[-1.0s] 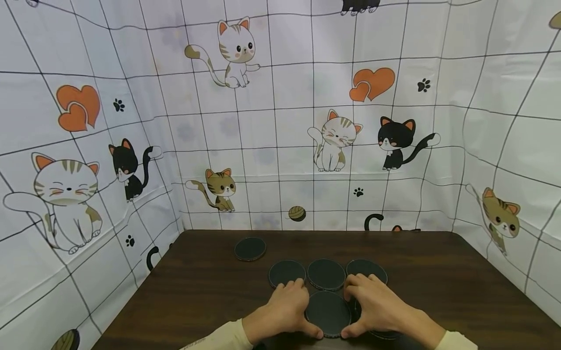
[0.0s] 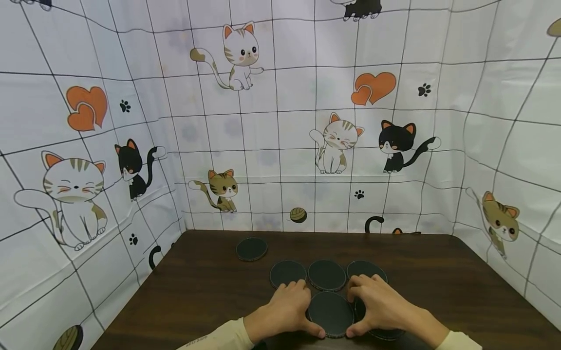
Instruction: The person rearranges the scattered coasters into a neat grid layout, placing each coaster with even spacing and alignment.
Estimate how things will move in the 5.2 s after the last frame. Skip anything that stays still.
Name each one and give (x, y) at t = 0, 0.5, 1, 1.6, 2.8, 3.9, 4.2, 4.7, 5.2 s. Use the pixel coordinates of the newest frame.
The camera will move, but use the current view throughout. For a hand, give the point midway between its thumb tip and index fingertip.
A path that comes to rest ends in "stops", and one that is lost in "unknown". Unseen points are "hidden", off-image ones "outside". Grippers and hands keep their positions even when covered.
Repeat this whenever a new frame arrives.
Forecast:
round black coaster: (252, 249) (252, 249) (252, 249) (252, 249) (249, 249) (274, 256) (278, 275) (277, 305) (283, 313)
left hand: (318, 321) (315, 310) (292, 262) (250, 249) (244, 253) (266, 261) (270, 283) (268, 318) (273, 325)
right hand: (349, 317) (345, 303) (324, 268) (286, 243) (262, 255) (287, 256) (292, 276) (292, 306) (297, 316)

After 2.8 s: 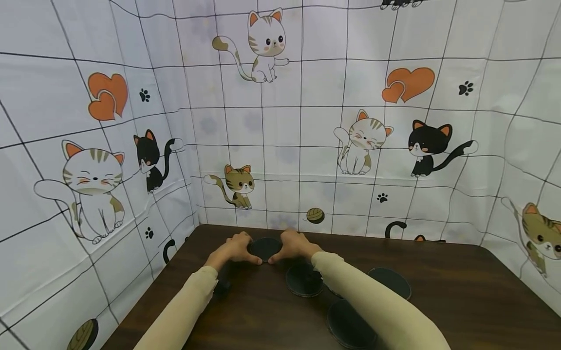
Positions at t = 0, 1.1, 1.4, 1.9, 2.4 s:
round black coaster: (265, 249) (294, 259) (299, 281) (298, 313) (304, 321)
left hand: (260, 253) (285, 264) (289, 288) (288, 325) (293, 332)
right hand: (279, 256) (307, 260) (312, 281) (313, 314) (318, 325)

